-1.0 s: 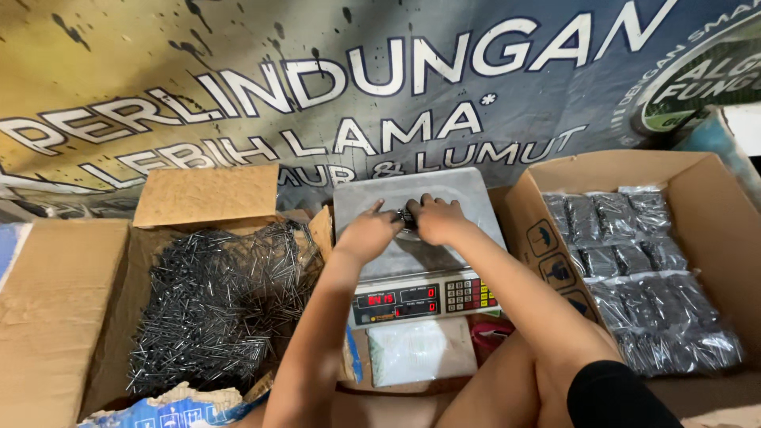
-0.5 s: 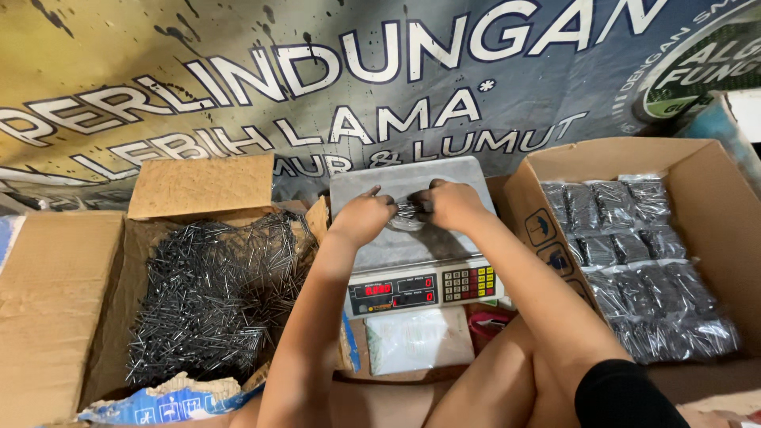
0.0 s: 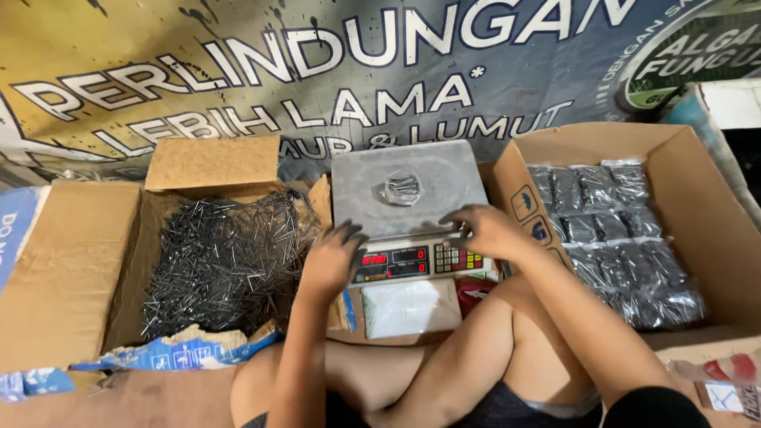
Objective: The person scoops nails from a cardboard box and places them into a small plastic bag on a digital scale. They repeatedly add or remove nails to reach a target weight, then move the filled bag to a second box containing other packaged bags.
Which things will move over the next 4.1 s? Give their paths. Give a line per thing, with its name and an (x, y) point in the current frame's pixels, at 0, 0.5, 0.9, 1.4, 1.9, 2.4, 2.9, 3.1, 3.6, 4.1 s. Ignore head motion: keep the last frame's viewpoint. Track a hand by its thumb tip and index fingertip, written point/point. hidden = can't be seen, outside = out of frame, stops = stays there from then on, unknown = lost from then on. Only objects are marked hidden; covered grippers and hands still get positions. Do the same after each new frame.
small clear plastic bag of nails: (402, 188) (402, 188) (402, 188) (402, 188) (402, 188) (402, 188) (402, 188) (402, 188) (412, 194) (425, 272)
left hand: (366, 258)/(366, 246) (382, 319)/(381, 305) (403, 248)/(400, 231) (398, 224)/(397, 211) (404, 286)/(376, 267) (339, 316)/(331, 302) (351, 230)/(344, 224) (405, 181)/(396, 192) (399, 193)/(398, 188) (414, 256)/(419, 244)
right hand: (447, 250)/(443, 230) (441, 267)/(444, 256) (414, 195)/(414, 188) (404, 181)/(406, 178) (417, 260)/(416, 260) (355, 313)/(351, 311) (383, 226)/(384, 218) (428, 174)/(434, 163) (420, 192)/(423, 186) (424, 264)/(423, 248)

